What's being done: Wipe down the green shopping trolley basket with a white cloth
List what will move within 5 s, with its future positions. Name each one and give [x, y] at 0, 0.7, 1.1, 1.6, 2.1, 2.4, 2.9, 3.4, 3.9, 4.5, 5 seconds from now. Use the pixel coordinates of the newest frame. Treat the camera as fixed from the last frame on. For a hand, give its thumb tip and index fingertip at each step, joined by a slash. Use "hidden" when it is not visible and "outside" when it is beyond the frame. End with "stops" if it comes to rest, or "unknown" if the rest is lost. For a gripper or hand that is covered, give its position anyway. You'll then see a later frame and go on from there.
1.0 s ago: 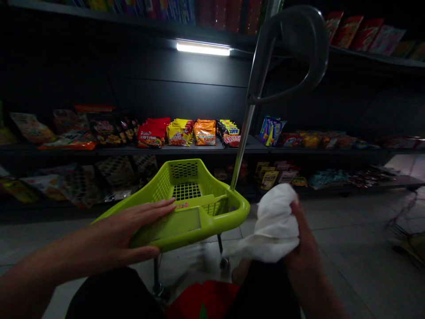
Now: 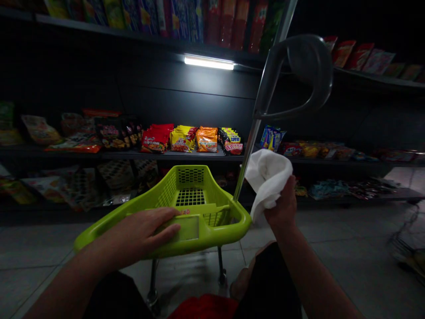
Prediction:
green shopping trolley: [186, 209] [186, 207] [182, 209] [184, 208] [185, 211] [187, 211] [191, 211] [202, 207] [213, 203] [223, 198] [215, 193]
white cloth: [267, 179] [230, 145] [227, 186] [224, 203] [251, 195] [222, 226] [205, 217] [192, 210] [195, 212] [221, 193] [208, 189]
left hand: [178, 227]/[182, 216] [176, 227]/[181, 216] [175, 227]/[183, 216] [173, 226]/[182, 214] [174, 226]/[181, 215] [169, 229]/[179, 216] [151, 212]/[162, 211] [147, 179]/[151, 186] [186, 203]/[182, 219] [182, 182]/[175, 194] [183, 176]/[175, 185]
right hand: [278, 176]/[273, 169] [254, 120]/[251, 117] [241, 155]/[239, 152] [232, 193]/[230, 189] [257, 193]/[254, 190] [224, 232]/[227, 232] unknown

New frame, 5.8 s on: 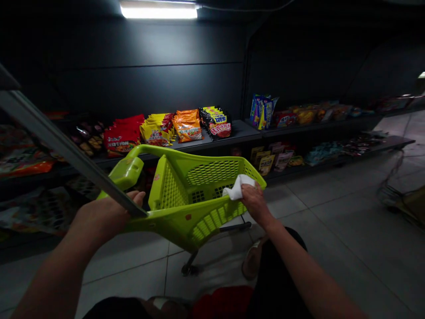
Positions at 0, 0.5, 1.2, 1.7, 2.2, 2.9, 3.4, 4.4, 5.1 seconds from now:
green shopping trolley: [196, 197] [197, 196] [198, 194] [191, 194] [194, 189] [193, 189] [190, 190] [195, 188] [195, 190]
white cloth: [239, 187] [214, 195] [221, 189] [198, 222] [233, 184] [193, 212] [192, 209] [201, 211] [199, 229]
right hand: [239, 196]/[236, 192] [214, 206]/[210, 205] [216, 201]/[212, 205] [190, 234]/[184, 230] [229, 196]/[223, 190] [185, 232]/[181, 231] [181, 227]/[178, 224] [197, 220]/[195, 220] [196, 239]/[190, 233]

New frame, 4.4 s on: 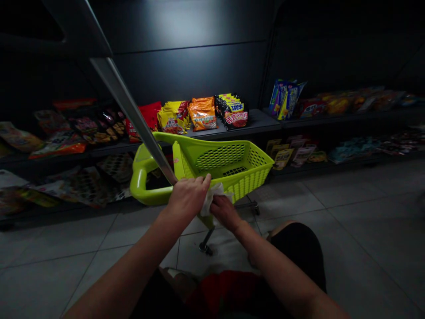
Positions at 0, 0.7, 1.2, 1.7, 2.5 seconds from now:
green shopping trolley: [209, 175] [209, 177] [210, 177] [206, 179] [195, 182]
white cloth: [214, 198] [211, 214] [216, 217] [220, 219] [206, 208]
left hand: [203, 186]/[210, 176] [203, 186]/[205, 185] [202, 185]/[204, 187] [195, 187]/[198, 188] [183, 192]/[186, 193]
right hand: [210, 206]/[207, 206] [207, 223]/[202, 217] unknown

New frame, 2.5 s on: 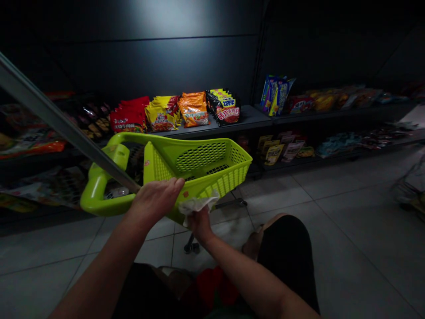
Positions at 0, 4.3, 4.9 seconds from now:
green shopping trolley: [186, 179] [189, 183] [185, 188]
white cloth: [198, 206] [171, 240] [229, 183]
left hand: [173, 190]/[177, 191] [173, 190]/[169, 195] [164, 194]/[157, 200]
right hand: [190, 214]/[189, 203] [173, 240]/[176, 234] [238, 190]/[235, 186]

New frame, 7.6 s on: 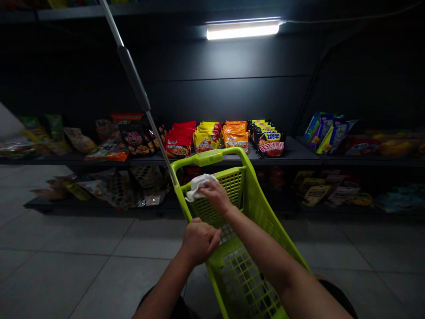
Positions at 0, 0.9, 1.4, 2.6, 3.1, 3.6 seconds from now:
green shopping trolley: [232, 232] [230, 235] [235, 234] [238, 235] [237, 234] [235, 250]
white cloth: [199, 186] [224, 179] [228, 172] hidden hidden [235, 242]
left hand: [219, 230]/[214, 242] [219, 223]/[212, 228] [223, 221]/[214, 231] [224, 223]/[214, 232] [224, 222]/[215, 231] [198, 218]/[206, 209]
right hand: [204, 195]/[198, 193] [209, 183]/[204, 180] [220, 184]/[214, 178] unknown

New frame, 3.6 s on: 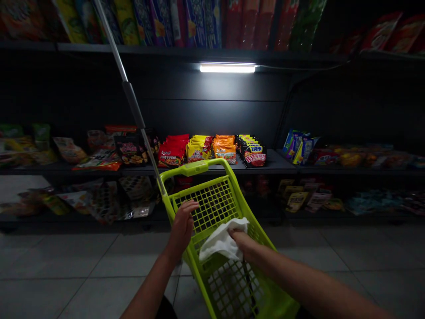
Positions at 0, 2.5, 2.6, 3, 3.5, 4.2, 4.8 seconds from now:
green shopping trolley: [222, 241] [230, 262] [229, 259] [228, 233] [227, 225] [225, 242] [227, 230]
white cloth: [223, 241] [254, 249] [254, 218] [241, 188] [238, 180] [238, 184] [224, 167]
left hand: [191, 217]/[199, 208] [188, 208]/[180, 194] [191, 195]/[181, 185] [202, 184]/[189, 172] [216, 212]/[224, 200] [217, 221]/[226, 205] [209, 208]/[217, 193]
right hand: [226, 230]/[223, 234] [265, 241]/[257, 227] [266, 210]/[260, 198] [252, 176]/[247, 171] [246, 166]/[242, 162] [238, 164]/[240, 164] [230, 169]/[227, 161]

